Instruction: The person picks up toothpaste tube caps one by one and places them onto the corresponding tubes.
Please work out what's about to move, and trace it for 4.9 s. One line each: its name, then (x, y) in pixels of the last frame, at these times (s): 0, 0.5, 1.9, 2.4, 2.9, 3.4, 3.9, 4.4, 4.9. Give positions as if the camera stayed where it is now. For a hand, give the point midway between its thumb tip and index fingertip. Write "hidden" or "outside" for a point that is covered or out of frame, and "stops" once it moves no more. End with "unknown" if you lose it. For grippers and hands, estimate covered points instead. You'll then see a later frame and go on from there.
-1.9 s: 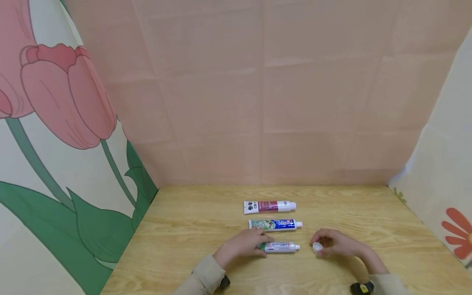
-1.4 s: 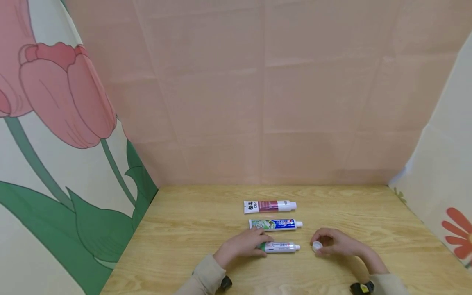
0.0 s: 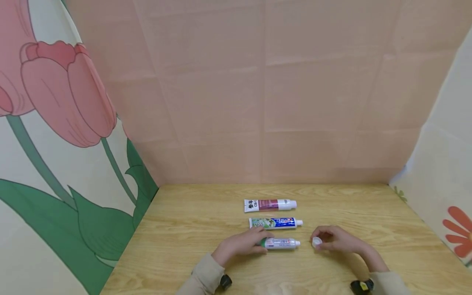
white and green toothpaste tube: (278, 243) (279, 240) (278, 221) (278, 215) (277, 212) (278, 212) stops
small white toothpaste cap: (316, 242) (316, 240) (314, 210) (311, 208) (311, 204) (308, 207) (306, 206) stops
left hand: (280, 245) (280, 241) (278, 222) (277, 216) (276, 214) (276, 214) (278, 213) stops
right hand: (324, 244) (324, 242) (318, 207) (318, 208) (317, 204) (316, 209) (315, 207) stops

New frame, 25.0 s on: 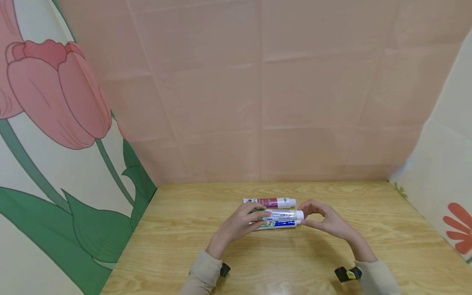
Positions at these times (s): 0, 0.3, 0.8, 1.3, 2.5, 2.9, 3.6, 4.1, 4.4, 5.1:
white and green toothpaste tube: (277, 216) (277, 216) (278, 216) (279, 217) (279, 219) (280, 221) (281, 225) (281, 230) (281, 231) (281, 239)
small white toothpaste cap: (300, 215) (300, 215) (301, 215) (301, 216) (302, 218) (303, 220) (304, 224) (303, 229) (303, 231) (303, 238)
left hand: (277, 221) (276, 222) (277, 222) (277, 223) (278, 225) (279, 226) (281, 228) (282, 233) (282, 235) (283, 242)
right hand: (310, 217) (310, 217) (311, 218) (312, 219) (313, 221) (314, 223) (314, 227) (313, 232) (314, 234) (314, 240)

